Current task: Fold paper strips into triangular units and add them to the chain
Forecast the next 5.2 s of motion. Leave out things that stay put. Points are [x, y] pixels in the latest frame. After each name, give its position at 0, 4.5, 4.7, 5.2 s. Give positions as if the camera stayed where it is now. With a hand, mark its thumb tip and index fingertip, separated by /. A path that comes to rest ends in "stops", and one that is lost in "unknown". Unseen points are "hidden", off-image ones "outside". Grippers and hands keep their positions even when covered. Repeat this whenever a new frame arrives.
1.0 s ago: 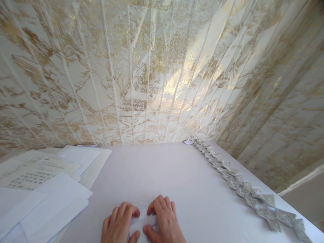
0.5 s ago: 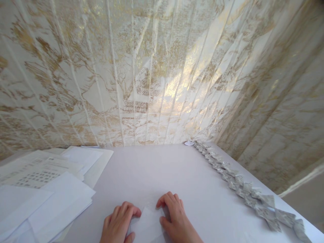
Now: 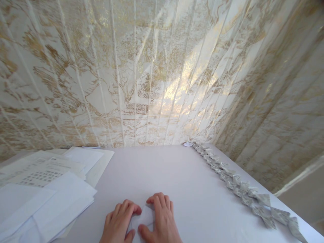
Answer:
right hand: [149, 228]/[148, 208] [158, 214]/[151, 213] [157, 212]/[150, 216] [159, 215]/[150, 214]

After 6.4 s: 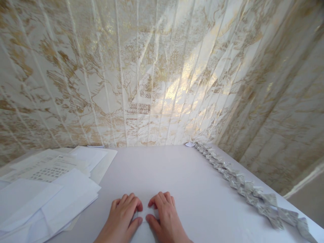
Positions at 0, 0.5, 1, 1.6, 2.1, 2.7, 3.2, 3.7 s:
small folded white paper: [145, 214] [146, 213] [147, 214] [147, 214] [150, 214] [152, 213] [153, 210] [153, 213]
left hand: [136, 219]/[141, 216] [139, 212]/[141, 218] [140, 211]/[145, 216] [140, 215]/[146, 216] [140, 217]/[145, 218] [130, 227]/[144, 217] [142, 216]/[148, 221] [145, 218]/[149, 219]
right hand: [154, 217]/[149, 210] [156, 210]/[149, 212] [156, 209]/[149, 212] [153, 219]/[149, 213] [161, 223]/[149, 209] [175, 223]/[160, 209] [165, 221]/[153, 213] [164, 218]/[153, 212]

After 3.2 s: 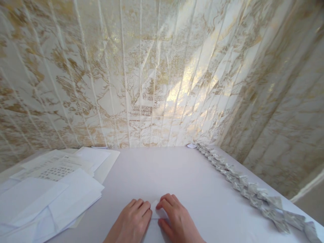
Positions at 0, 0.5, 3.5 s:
right hand: [167, 222]/[156, 214] [167, 219]/[156, 213] [166, 207]/[153, 209]

